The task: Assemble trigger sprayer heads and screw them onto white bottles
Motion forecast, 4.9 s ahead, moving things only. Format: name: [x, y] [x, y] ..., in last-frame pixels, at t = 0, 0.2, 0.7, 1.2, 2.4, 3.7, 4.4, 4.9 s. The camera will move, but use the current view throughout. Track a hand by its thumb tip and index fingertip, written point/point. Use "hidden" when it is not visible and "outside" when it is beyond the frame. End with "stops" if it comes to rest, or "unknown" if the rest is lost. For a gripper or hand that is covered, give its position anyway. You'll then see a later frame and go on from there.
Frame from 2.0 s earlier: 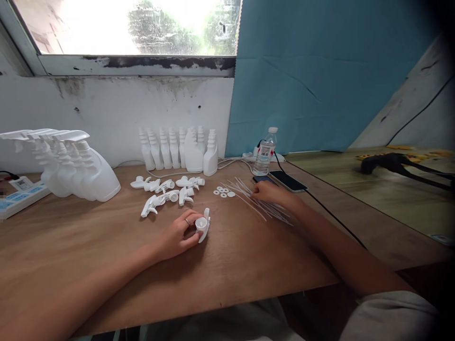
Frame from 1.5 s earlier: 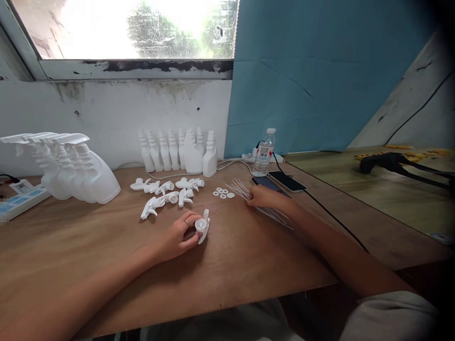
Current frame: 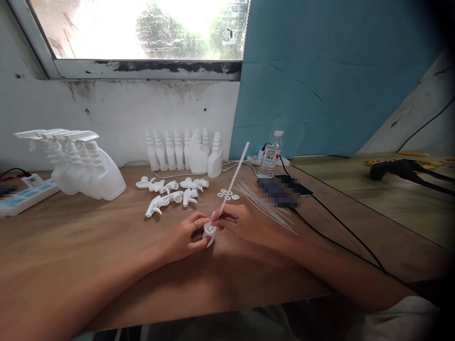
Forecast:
white trigger sprayer head: [210, 233] [210, 233] [209, 235] [213, 223] [330, 89] [209, 167] [202, 162] [200, 161]
thin plastic dip tube: [233, 180] [236, 189] [234, 202] [222, 182] [250, 132] hidden hidden hidden
white plastic bottle: [198, 155] [198, 155] [198, 155] [198, 155] [191, 159] [198, 233] [204, 222] [203, 223]
left hand: [210, 237]/[216, 225] [209, 237]/[216, 227] [211, 236]/[215, 227] [215, 213]/[211, 216] [192, 168]/[196, 148] [202, 168]/[206, 163] [192, 161]/[193, 163] [194, 161]/[187, 163]
right hand: [215, 222]/[215, 223] [210, 222]/[217, 224] [208, 225]/[215, 227] [226, 217]/[207, 219] [312, 112]/[320, 100] [212, 188]/[191, 191] [201, 175]/[191, 180] [197, 181]/[191, 179]

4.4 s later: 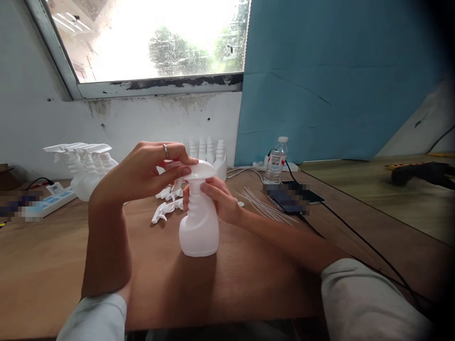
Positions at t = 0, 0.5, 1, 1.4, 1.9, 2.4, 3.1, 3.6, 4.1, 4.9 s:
white trigger sprayer head: [200, 171] [198, 171] [199, 173] [201, 174] [202, 174] [200, 173] [201, 175] [110, 140] [118, 149] [113, 149]
white plastic bottle: [199, 227] [200, 228] [200, 229] [202, 231] [202, 231] [204, 230] [201, 232] [132, 188] [131, 184] [129, 185]
left hand: [191, 171]/[192, 172] [192, 171]/[187, 172] [192, 172]/[185, 175] [194, 172]/[188, 175] [194, 173]/[188, 176] [164, 171]/[174, 152] [193, 174]/[197, 168] [113, 137]/[104, 133] [128, 150]/[121, 149] [120, 131]/[116, 131]
right hand: [199, 184]/[191, 188] [195, 189]/[191, 187] [195, 188]/[191, 189] [190, 194]/[191, 193] [203, 188]/[195, 190] [194, 206]/[180, 193] [186, 204]/[176, 198] [254, 136]/[247, 126] [302, 123]/[294, 121] [307, 130]/[299, 134]

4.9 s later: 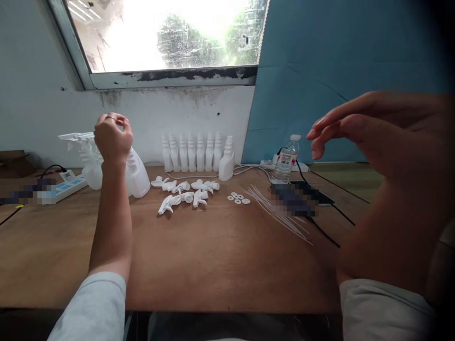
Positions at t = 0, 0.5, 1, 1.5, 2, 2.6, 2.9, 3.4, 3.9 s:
white trigger sprayer head: [200, 198] [200, 198] [201, 195] [213, 211] [231, 242] [232, 227] stops
small white gasket: [246, 201] [246, 201] [246, 201] [246, 201] [243, 198] [241, 209] [239, 216] [239, 217] hidden
left hand: [132, 121]/[127, 121] [200, 178]/[199, 179] [201, 206]/[209, 189] [215, 222]/[217, 214] [227, 228]/[221, 226] [230, 235]/[226, 226] [230, 237]/[225, 225] [229, 237]/[225, 221] [229, 235]/[230, 227]
right hand: [332, 122]/[322, 127] [341, 127]/[325, 139] [316, 138]/[312, 156] [251, 201]/[247, 200] [241, 200]/[239, 199] [238, 217]/[233, 213] [236, 228]/[231, 222] [238, 226]/[233, 222] [238, 227]/[234, 228]

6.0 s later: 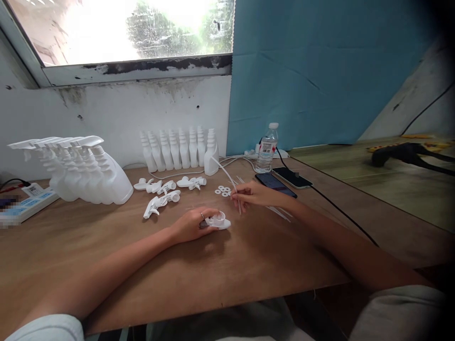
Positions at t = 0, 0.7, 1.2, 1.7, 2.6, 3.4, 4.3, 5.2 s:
white trigger sprayer head: [218, 222] [219, 222] [219, 222] [217, 221] [258, 163] [252, 184] [255, 122] [191, 150]
thin plastic dip tube: [229, 177] [238, 172] [222, 176] [214, 182] [253, 112] [225, 146] [243, 145] hidden
white plastic bottle: [211, 157] [211, 157] [211, 157] [211, 157] [210, 158] [185, 148] [214, 173] [195, 201]
left hand: [216, 229]/[220, 216] [216, 230]/[220, 216] [217, 230]/[217, 214] [217, 230]/[217, 217] [214, 154]/[203, 146] [180, 159]/[177, 150] [200, 182]/[202, 170] [183, 156]/[188, 142]
right hand: [232, 196]/[234, 202] [224, 200]/[222, 205] [220, 209]/[227, 214] [215, 212]/[221, 218] [261, 167]/[256, 159] [253, 183]/[245, 179] [249, 134]/[249, 121] [192, 162]/[192, 151]

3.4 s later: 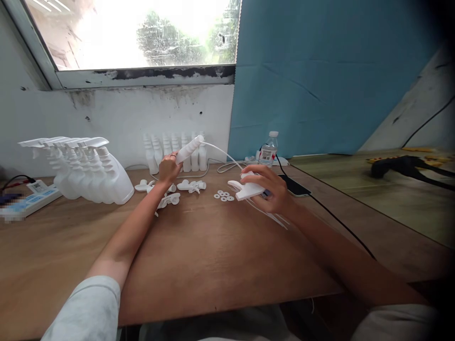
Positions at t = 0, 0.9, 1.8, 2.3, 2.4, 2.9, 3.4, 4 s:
white trigger sprayer head: [249, 189] [252, 131] [191, 156] stops
thin plastic dip tube: [224, 152] [241, 152] hidden hidden hidden hidden hidden hidden
white plastic bottle: [186, 152] [213, 177] [194, 203] stops
left hand: [181, 163]/[178, 153] [199, 185]/[201, 174] [183, 160]/[189, 148] [189, 154]/[191, 159] [190, 156]/[194, 157] [188, 153]/[192, 153] [189, 155]/[193, 152] [189, 157]/[193, 153]
right hand: [250, 189]/[242, 185] [247, 142]/[248, 130] [192, 167]/[192, 156] [190, 170]/[188, 167] [188, 175]/[189, 167] [191, 166]/[190, 164] [193, 164]/[185, 165] [188, 169]/[187, 171]

